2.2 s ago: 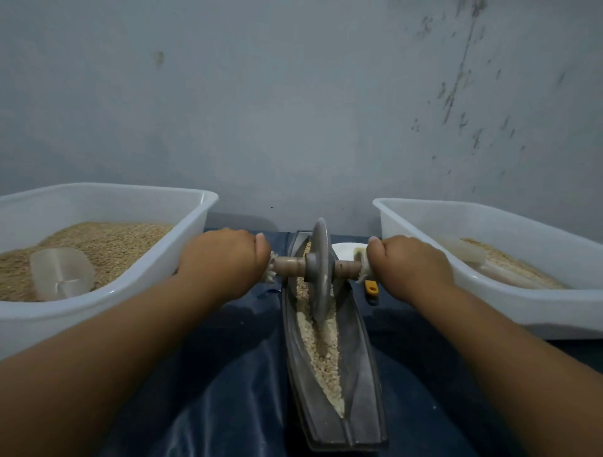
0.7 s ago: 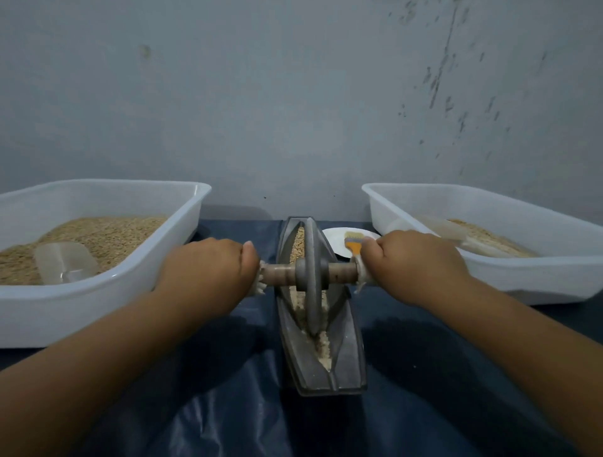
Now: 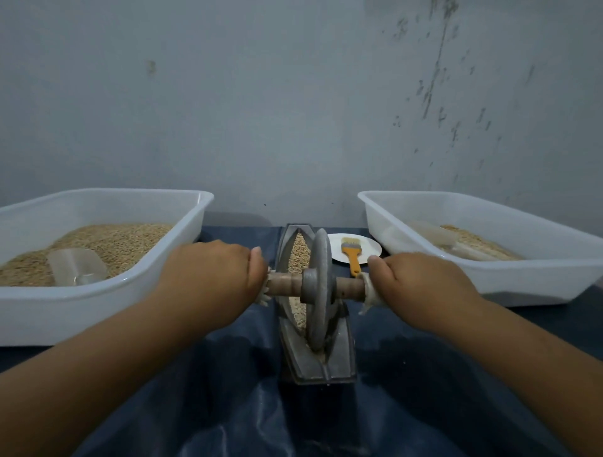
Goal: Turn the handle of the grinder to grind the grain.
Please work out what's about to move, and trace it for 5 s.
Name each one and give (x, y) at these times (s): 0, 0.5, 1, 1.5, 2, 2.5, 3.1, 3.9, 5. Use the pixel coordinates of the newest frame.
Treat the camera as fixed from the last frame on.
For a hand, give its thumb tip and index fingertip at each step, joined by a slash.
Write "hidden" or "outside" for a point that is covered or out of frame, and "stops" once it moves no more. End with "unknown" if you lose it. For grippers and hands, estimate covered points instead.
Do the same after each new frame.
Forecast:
metal grinding wheel with wooden axle handles: (320, 287) (308, 266) (311, 272) (322, 293) (316, 275) (309, 266) (309, 277) (321, 289) (307, 252)
left hand: (247, 279)/(260, 243) (245, 265)/(251, 237) (247, 267)/(256, 234) (215, 311)/(237, 266) (249, 267)/(260, 234) (245, 266)/(251, 231) (243, 277)/(252, 236) (249, 291)/(243, 268) (246, 250)/(257, 211)
right hand: (374, 256)/(389, 290) (360, 237)/(367, 262) (363, 242)/(374, 272) (376, 258)/(397, 293) (367, 247)/(374, 276) (358, 230)/(362, 260) (358, 239)/(374, 267) (376, 261)/(378, 252) (354, 219)/(361, 245)

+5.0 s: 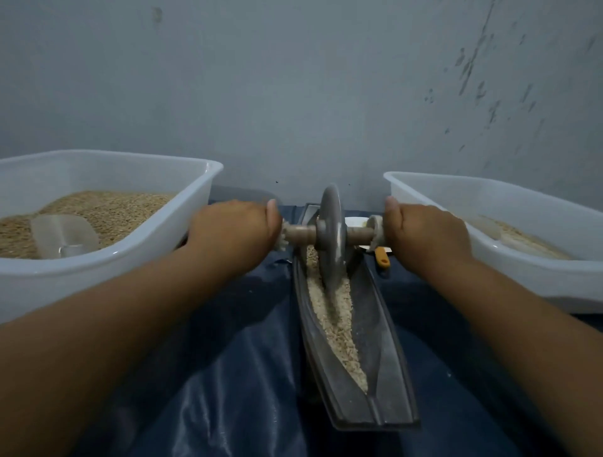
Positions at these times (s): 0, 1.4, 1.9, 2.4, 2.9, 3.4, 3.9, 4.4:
metal grinding wheel with wooden axle handles: (331, 236) (353, 285) (327, 231) (342, 258) (351, 276) (324, 237) (345, 278) (331, 247)
left hand: (259, 228)/(274, 183) (261, 239)/(221, 277) (261, 224)/(273, 184) (256, 252)/(271, 214) (272, 241)/(255, 267) (255, 231)/(273, 188) (268, 250)/(257, 263) (275, 235)/(279, 210)
right hand: (391, 199)/(395, 231) (428, 240)/(449, 286) (389, 194)/(391, 224) (405, 227)/(412, 248) (425, 239)/(427, 277) (381, 195)/(389, 230) (416, 238)/(426, 273) (387, 225)/(390, 230)

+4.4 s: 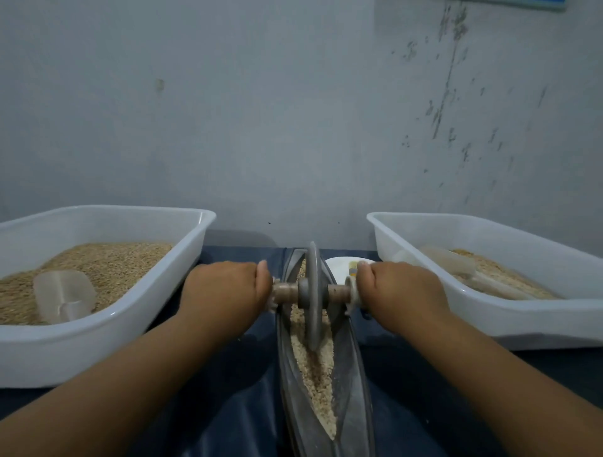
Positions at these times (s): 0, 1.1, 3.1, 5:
metal grinding wheel with wooden axle handles: (314, 293) (321, 322) (314, 297) (331, 337)
left hand: (260, 284)/(265, 259) (209, 356)/(244, 289) (258, 298)/(273, 257) (241, 339)/(259, 289)
right hand: (363, 270)/(368, 274) (378, 295)/(387, 292) (360, 273)/(363, 279) (385, 282)/(415, 324)

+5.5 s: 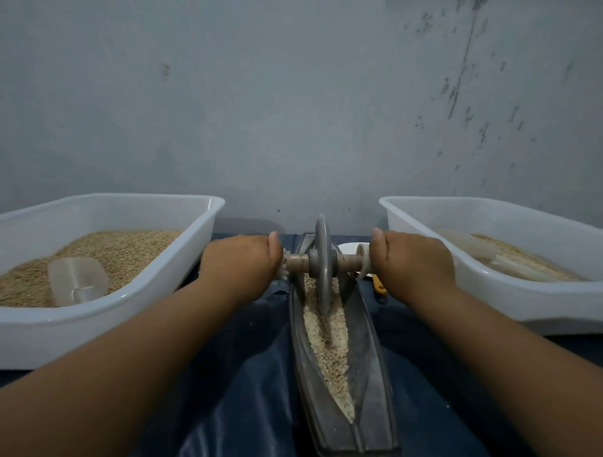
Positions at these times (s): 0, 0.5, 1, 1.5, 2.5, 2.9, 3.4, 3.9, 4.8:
metal grinding wheel with wooden axle handles: (323, 263) (339, 303) (326, 284) (327, 271) (325, 264) (342, 299) (331, 262) (332, 263) (335, 283)
left hand: (258, 258)/(271, 222) (256, 295)/(278, 252) (257, 287)/(275, 239) (266, 263)/(277, 225) (265, 255)/(272, 232) (268, 286)/(286, 251) (272, 245)/(282, 225) (277, 240)/(281, 227) (278, 264)/(271, 267)
right hand: (376, 230)/(386, 263) (399, 260)/(410, 279) (382, 244)/(397, 279) (385, 232)/(387, 257) (371, 227)/(383, 262) (396, 264)/(412, 299) (379, 235)/(386, 265) (379, 238)/(384, 265) (388, 254)/(388, 273)

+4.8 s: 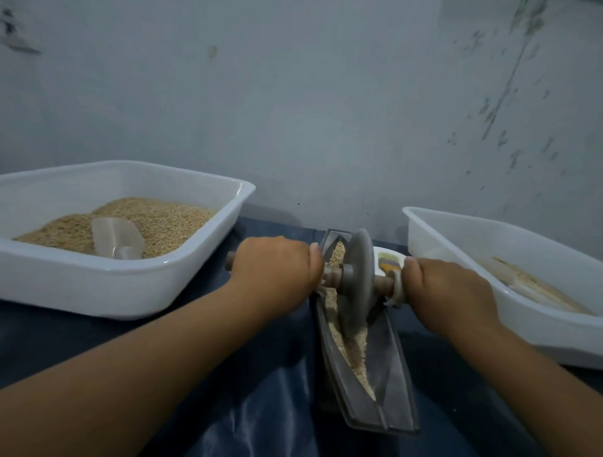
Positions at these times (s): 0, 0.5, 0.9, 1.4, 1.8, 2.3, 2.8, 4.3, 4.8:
metal grinding wheel with wooden axle handles: (358, 281) (353, 259) (359, 280) (365, 287) (351, 257) (358, 277) (354, 288) (369, 315) (355, 275)
left hand: (310, 253)/(299, 256) (300, 237)/(308, 223) (321, 242)/(301, 253) (318, 253)/(307, 252) (299, 237)/(304, 226) (321, 244)/(310, 242) (299, 277)/(298, 262) (297, 302)/(321, 263) (296, 260)/(311, 230)
right hand: (413, 261)/(410, 279) (402, 240)/(406, 268) (410, 273)/(414, 275) (418, 281)/(414, 287) (401, 236)/(406, 263) (410, 265)/(419, 279) (400, 301)/(430, 305) (437, 271)/(453, 319) (405, 257)/(412, 274)

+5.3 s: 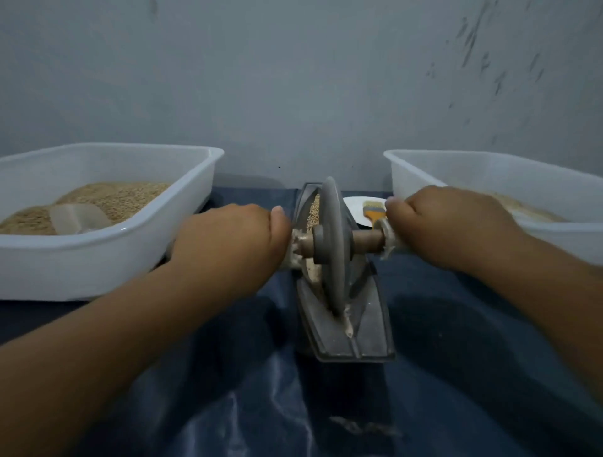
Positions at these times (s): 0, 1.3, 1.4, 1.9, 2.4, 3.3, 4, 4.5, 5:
metal grinding wheel with wooden axle handles: (334, 244) (335, 236) (338, 243) (322, 216) (330, 239) (325, 221) (336, 234) (341, 252) (323, 215)
left hand: (258, 242)/(279, 202) (266, 226)/(261, 225) (271, 211)/(251, 237) (267, 204)/(262, 194) (243, 250)/(250, 206) (257, 220)/(267, 177) (247, 234)/(261, 184) (254, 240)/(247, 239) (258, 209)/(269, 172)
right hand: (397, 196)/(417, 227) (396, 201)/(407, 235) (409, 205)/(428, 244) (387, 174)/(399, 207) (400, 191)/(410, 221) (388, 175)/(397, 207) (392, 195)/(402, 233) (408, 206)/(434, 250) (376, 174)/(387, 212)

